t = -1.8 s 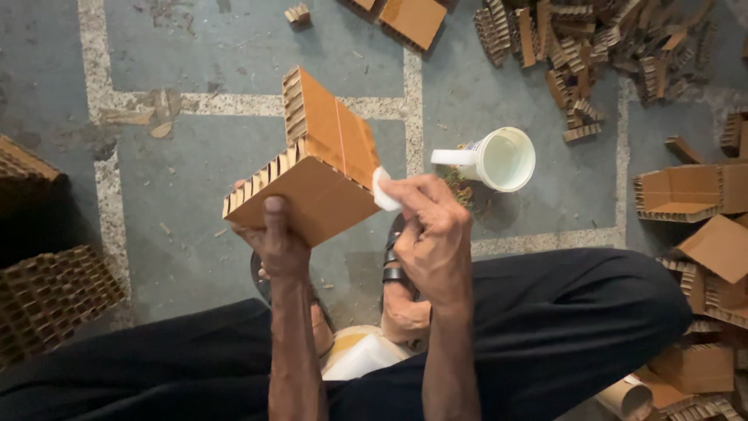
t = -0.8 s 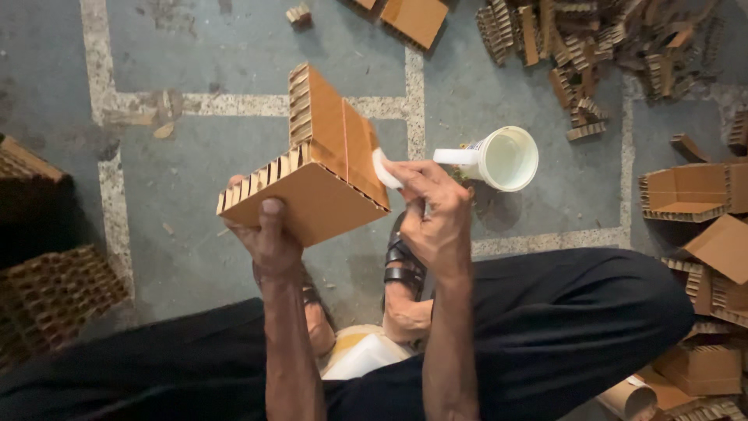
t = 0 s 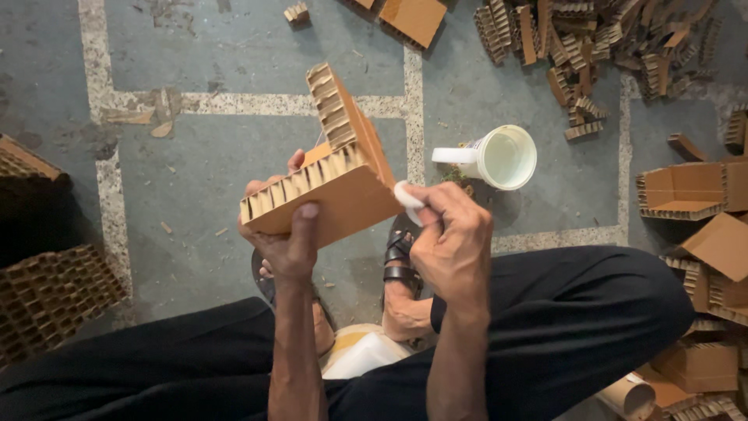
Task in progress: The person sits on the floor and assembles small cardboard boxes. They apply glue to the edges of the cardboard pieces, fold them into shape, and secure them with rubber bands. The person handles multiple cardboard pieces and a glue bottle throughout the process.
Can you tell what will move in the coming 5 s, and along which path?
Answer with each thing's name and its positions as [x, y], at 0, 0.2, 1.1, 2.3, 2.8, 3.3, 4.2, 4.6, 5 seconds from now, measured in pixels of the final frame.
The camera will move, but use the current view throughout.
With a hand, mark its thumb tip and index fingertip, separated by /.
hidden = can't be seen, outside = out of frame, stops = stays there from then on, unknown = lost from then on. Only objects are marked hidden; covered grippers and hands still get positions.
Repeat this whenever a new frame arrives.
folded honeycomb cardboard corner piece: [331, 173] [339, 177] [339, 175] [314, 172] [323, 190] [275, 141] [519, 57] hidden hidden
small white foam pad: [408, 199] [410, 195] [411, 175] [445, 162] [422, 163] [391, 188] [497, 171] [519, 107] hidden
left hand: [309, 198]/[294, 191] [324, 202]/[308, 186] [292, 197]/[287, 177] [238, 196]/[266, 179] [243, 190]/[278, 163] [245, 165]/[254, 153] [334, 185]/[319, 158] [334, 181]/[330, 164] [320, 188]/[315, 177]
right hand: [425, 209]/[407, 183] [428, 203]/[411, 178] [430, 182]/[424, 164] [461, 163]/[466, 151] [428, 163]/[429, 149] [400, 174]/[392, 159] [469, 134]/[455, 150] [536, 77]/[529, 61] [413, 80]/[428, 46]

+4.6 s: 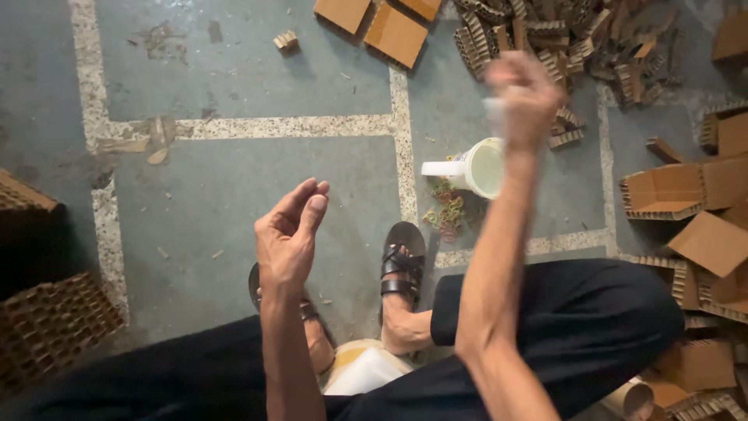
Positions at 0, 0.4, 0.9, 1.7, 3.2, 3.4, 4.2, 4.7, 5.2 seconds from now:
three-panel honeycomb cardboard corner piece: [392, 28] [392, 28] [364, 22] [308, 185] [300, 187] [300, 185] [310, 197] [312, 196] [318, 195]
left hand: [319, 198]/[314, 181] [305, 205]/[300, 193] [313, 204]/[307, 194] [307, 224]/[285, 222] [274, 146]/[241, 127] [283, 146]/[264, 122] [300, 188]/[316, 159] [311, 175]/[317, 156] [327, 179]/[306, 155]
right hand: [511, 85]/[503, 70] [392, 89]/[405, 56] [375, 73]/[394, 51] [361, 197]/[387, 179] [331, 203]/[345, 194] [333, 203]/[347, 195] [334, 201]/[346, 192] [337, 196]/[345, 189] [330, 215]/[365, 184]

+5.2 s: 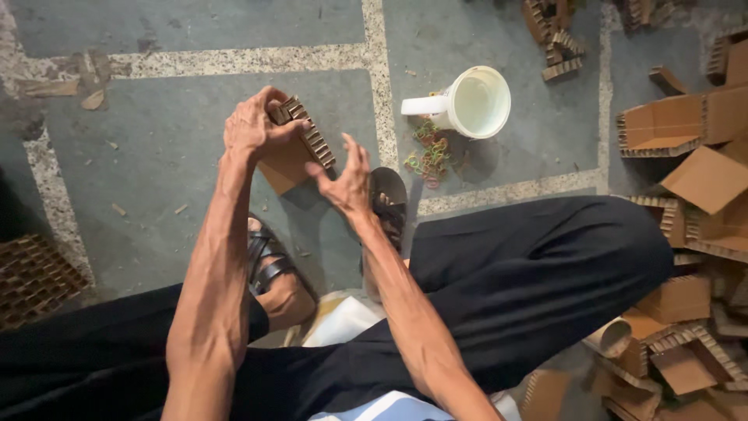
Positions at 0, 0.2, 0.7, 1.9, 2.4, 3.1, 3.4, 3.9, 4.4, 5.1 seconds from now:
three-panel honeycomb cardboard corner piece: [297, 145] [298, 145] [297, 146] [299, 156] [293, 162] [284, 164] [284, 164] [284, 164] [288, 168] [296, 157]
yellow rubber band: hidden hidden hidden [404, 163] [314, 140] [313, 133] [300, 147] [282, 173] [295, 171] hidden
left hand: [307, 128]/[283, 100] [304, 124]/[284, 102] [304, 126]/[284, 104] [313, 139]/[293, 115] [309, 134]/[294, 113] [315, 140]/[300, 121] [276, 146]/[284, 141] [236, 173]/[236, 138] [261, 136]/[199, 111] [308, 141]/[238, 95]
right hand: [311, 167]/[348, 134] [323, 165]/[357, 136] [414, 160]/[414, 152] [407, 158]/[407, 156] [319, 143]/[317, 139] [318, 143]/[315, 135] [343, 139]/[338, 131] [314, 162]/[317, 109] [314, 167]/[309, 132] [310, 185]/[320, 161]

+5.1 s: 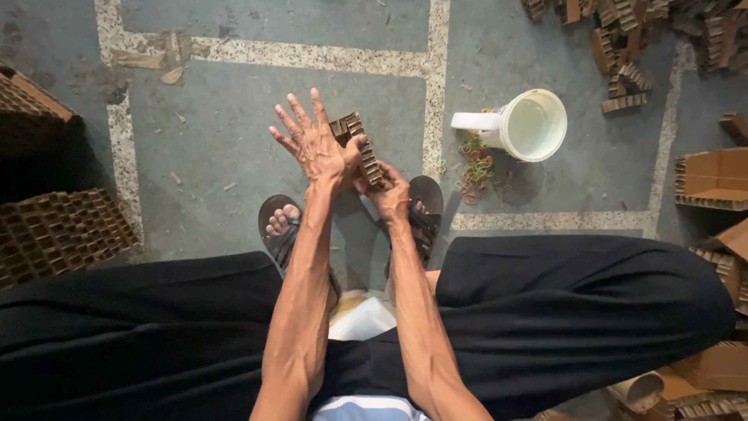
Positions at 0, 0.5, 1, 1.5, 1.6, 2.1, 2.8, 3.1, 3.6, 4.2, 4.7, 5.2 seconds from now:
three-panel honeycomb cardboard corner piece: [353, 154] [356, 153] [357, 155] [321, 138] [322, 136] [301, 142] [317, 162] [309, 166] [317, 174] [314, 181] [303, 166] [296, 171]
small white foam pad: [369, 207] hidden hidden hidden hidden [371, 196] [411, 153] [450, 110] [365, 140] [363, 146] [360, 148] [351, 152]
yellow rubber band: hidden hidden hidden [301, 144] [302, 142] [307, 130] [343, 146] [338, 156] [350, 170] [352, 177] [333, 162] [329, 166]
left hand: [365, 141]/[310, 90] [365, 139]/[311, 89] [362, 141]/[311, 91] [363, 162]/[345, 142] [337, 149]/[328, 143] [247, 143]/[275, 134] [268, 155]/[287, 142] [281, 159]/[287, 157] [312, 171]/[310, 170] [325, 176]/[317, 173] [298, 165]/[290, 164] [292, 169]/[286, 167]
right hand: [358, 184]/[371, 162] [357, 181]/[372, 163] [359, 177]/[369, 162] [341, 168]/[351, 158] [333, 177]/[341, 155] [371, 204]/[381, 183] [376, 182]/[386, 178] [449, 124]/[447, 112] [374, 147]/[364, 120] [374, 144]/[365, 132] [377, 149]/[368, 130] [364, 147]/[355, 137]

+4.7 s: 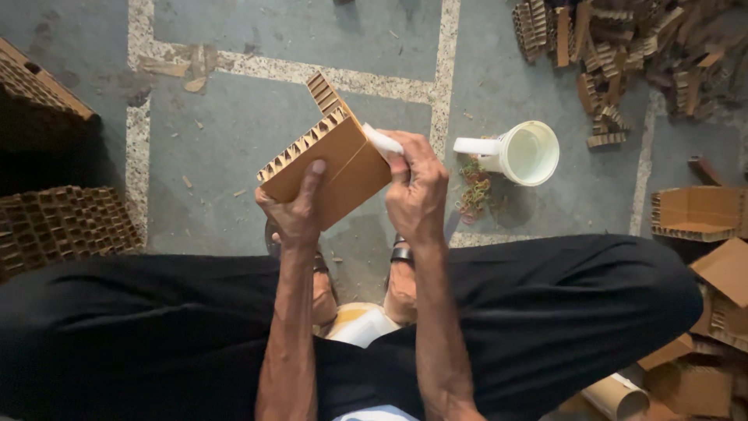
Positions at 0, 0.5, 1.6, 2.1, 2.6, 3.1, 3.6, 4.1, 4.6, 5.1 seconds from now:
three-panel honeycomb cardboard corner piece: [328, 158] [325, 160] [332, 161] [341, 162] [342, 163] [350, 167] [351, 173] [351, 172] [351, 163] [335, 156]
small white foam pad: [382, 141] [375, 145] [376, 129] [388, 139] [389, 135] [406, 135] [403, 144] [399, 144] [402, 142] [387, 154]
yellow rubber band: [347, 164] [345, 166] [354, 170] [365, 174] [368, 180] [373, 191] [377, 196] [376, 194] [377, 186] [355, 172]
left hand: [317, 164]/[308, 164] [313, 165]/[305, 166] [323, 174]/[293, 168] [337, 181]/[320, 165] [345, 180]/[338, 171] [344, 186]/[337, 173] [352, 190]/[345, 177] [351, 189]/[348, 177] [348, 182]/[344, 173] [317, 177]/[303, 156]
right hand: [393, 147]/[385, 131] [382, 144]/[374, 137] [397, 146]/[385, 127] [400, 144]/[392, 133] [399, 144]/[392, 131] [424, 148]/[416, 129] [413, 155]/[401, 138] [411, 153]/[400, 137] [411, 152]/[402, 138] [411, 168]/[393, 139]

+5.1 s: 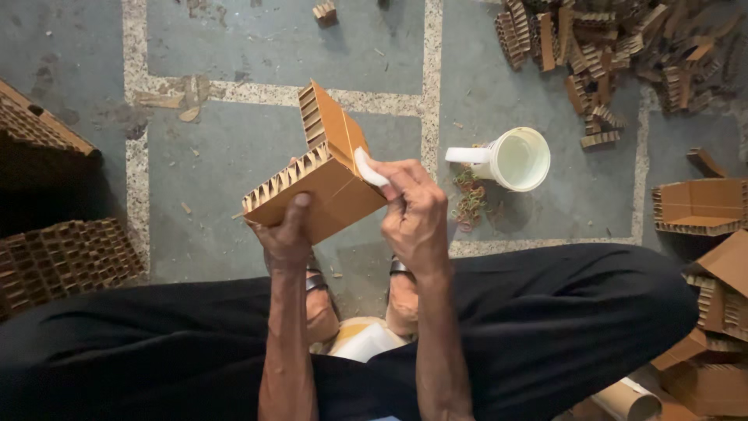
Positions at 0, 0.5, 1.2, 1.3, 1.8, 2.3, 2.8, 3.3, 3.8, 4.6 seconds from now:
three-panel honeycomb cardboard corner piece: [323, 173] [319, 165] [318, 164] [323, 163] [333, 168] [356, 161] [356, 165] [358, 165] [357, 167] [356, 160]
small white foam pad: [369, 170] [392, 155] [435, 159] [426, 173] [428, 200] [388, 200] [391, 190] [390, 189] [390, 192] [357, 160]
yellow rubber band: [344, 187] [341, 172] [320, 161] [321, 160] [331, 160] [355, 156] [356, 161] [358, 162] [357, 164] [339, 152]
left hand: [306, 194]/[292, 174] [286, 196]/[280, 178] [251, 198]/[275, 168] [249, 195]/[275, 161] [256, 183]/[295, 154] [315, 166]/[315, 170] [339, 177]/[329, 182] [340, 178]/[330, 180] [339, 180]/[331, 184] [338, 173]/[334, 175]
right hand: [394, 182]/[374, 155] [408, 166]/[397, 147] [449, 160]/[451, 129] [449, 164]/[433, 141] [433, 181]/[404, 168] [370, 191]/[384, 186] [367, 187]/[388, 184] [364, 187]/[389, 181] [364, 189]/[382, 191] [348, 163]/[354, 149]

